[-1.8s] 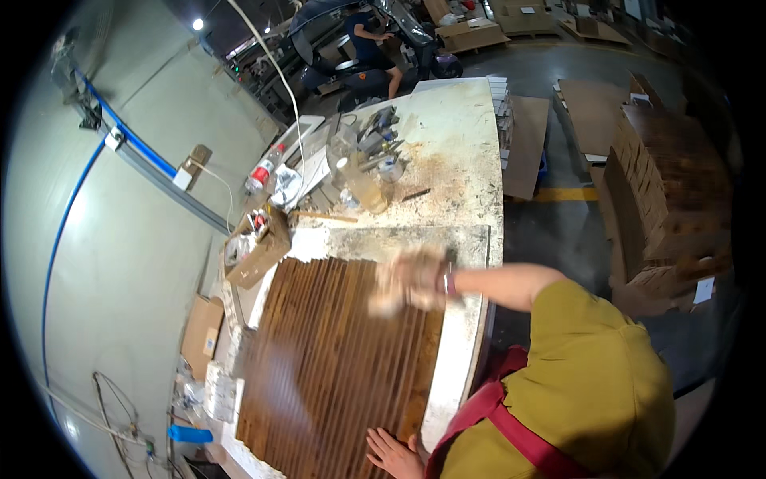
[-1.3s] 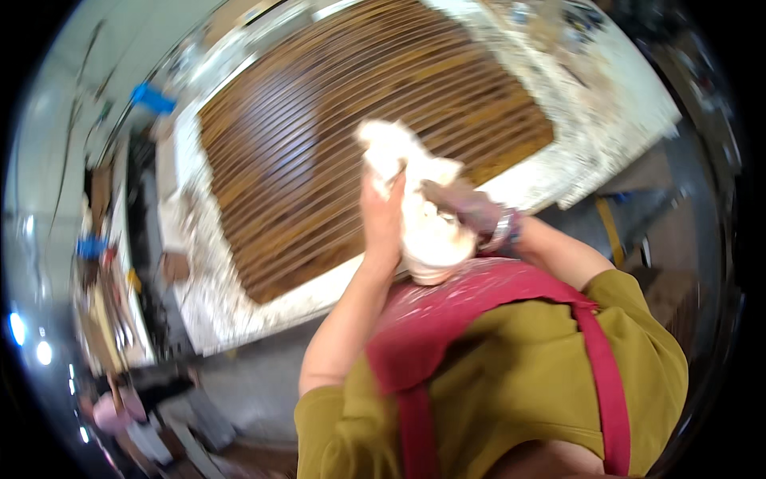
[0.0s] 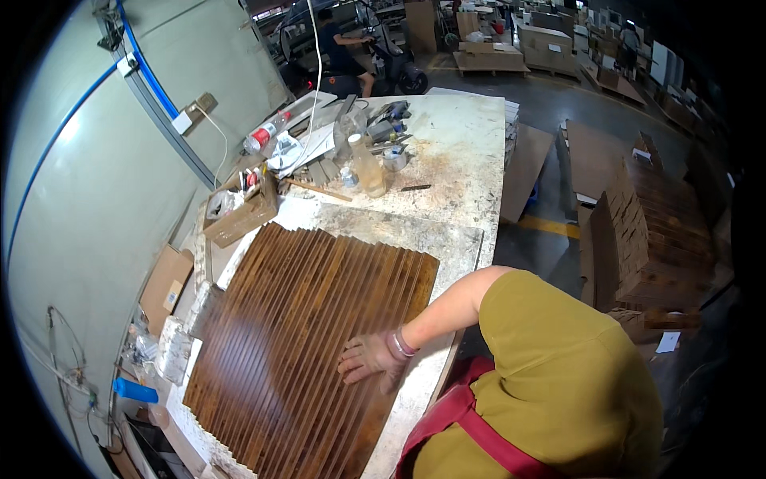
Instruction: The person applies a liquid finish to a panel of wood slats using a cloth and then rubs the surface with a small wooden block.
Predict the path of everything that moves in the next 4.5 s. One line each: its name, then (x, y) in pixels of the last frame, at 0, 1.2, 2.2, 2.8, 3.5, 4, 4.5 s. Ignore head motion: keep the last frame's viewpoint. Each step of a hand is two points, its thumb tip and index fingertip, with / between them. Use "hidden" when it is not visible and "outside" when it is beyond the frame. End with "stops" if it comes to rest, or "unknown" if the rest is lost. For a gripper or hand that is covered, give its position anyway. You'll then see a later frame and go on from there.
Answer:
cream wiping cloth: hidden outside outside (325, 450) hidden hidden hidden
left hand: (358, 444)/(340, 435) outside outside (361, 464)/(345, 462) outside outside outside
right hand: (390, 392)/(347, 379) (390, 377)/(349, 372) (391, 389)/(352, 381) stops

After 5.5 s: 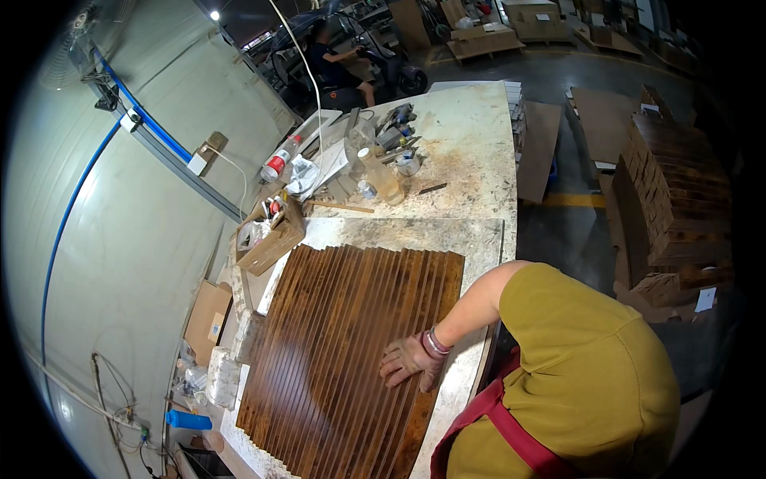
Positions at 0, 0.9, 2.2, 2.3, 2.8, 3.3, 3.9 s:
right hand: (428, 391)/(389, 383) (427, 389)/(389, 383) (432, 380)/(392, 377) (432, 379)/(391, 377) (432, 372)/(388, 376) (434, 372)/(391, 376) (433, 380)/(391, 377)

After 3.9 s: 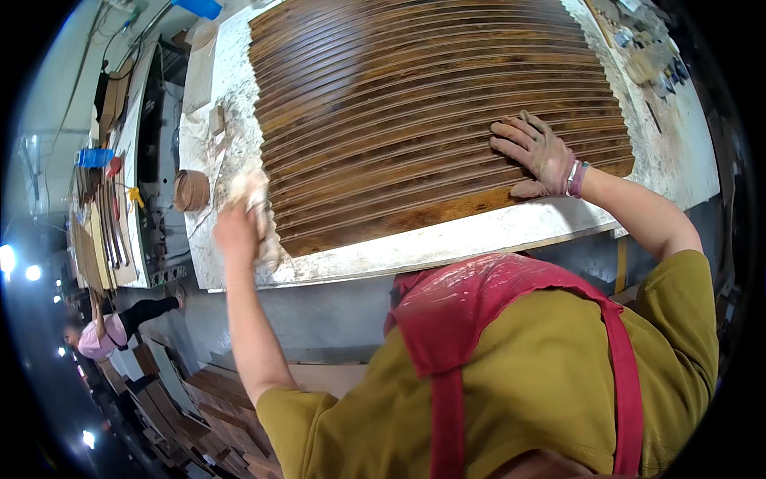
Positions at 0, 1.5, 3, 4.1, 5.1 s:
cream wiping cloth: (254, 206) (291, 155) (382, 68) (251, 144) (260, 95)
left hand: (258, 202)/(250, 192) (300, 163)/(288, 155) (402, 94)/(382, 63) (273, 143)/(257, 140) (263, 107)/(255, 108)
right hand: (517, 194)/(497, 140) (515, 195)/(497, 142) (482, 90)/(475, 52) (505, 91)/(493, 57) (473, 63)/(462, 35)

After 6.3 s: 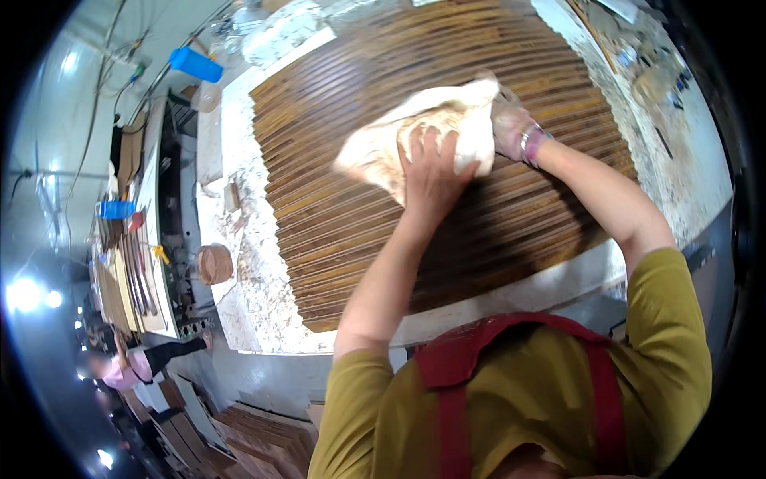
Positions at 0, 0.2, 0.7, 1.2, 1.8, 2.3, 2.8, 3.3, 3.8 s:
cream wiping cloth: (418, 134) (301, 178) (380, 94) (421, 45) (307, 45) (265, 77) (467, 94) (554, 83) (339, 63)
left hand: (454, 160)/(437, 134) (322, 195)/(301, 187) (396, 122)/(373, 100) (442, 76)/(424, 52) (316, 41)/(302, 32) (284, 79)/(256, 74) (312, 123)/(293, 106) (328, 130)/(315, 112) (313, 143)/(299, 126)
right hand: (471, 128)/(464, 96) (469, 134)/(459, 101) (473, 136)/(461, 101) (473, 139)/(461, 103) (463, 142)/(454, 107) (468, 144)/(461, 105) (457, 110)/(461, 92) (550, 87)/(540, 73) (346, 102)/(340, 97)

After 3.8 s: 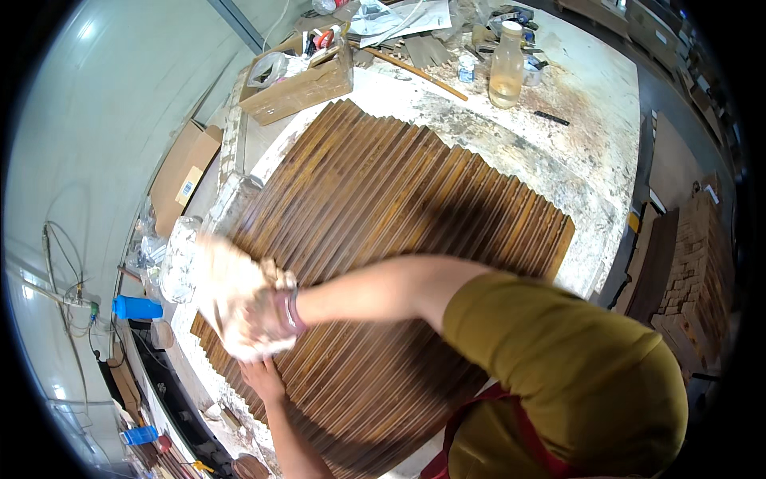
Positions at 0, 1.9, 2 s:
cream wiping cloth: (237, 298) (453, 112) (458, 114)
right hand: (262, 328)/(257, 323) (456, 99)/(458, 84) (464, 101)/(465, 85)

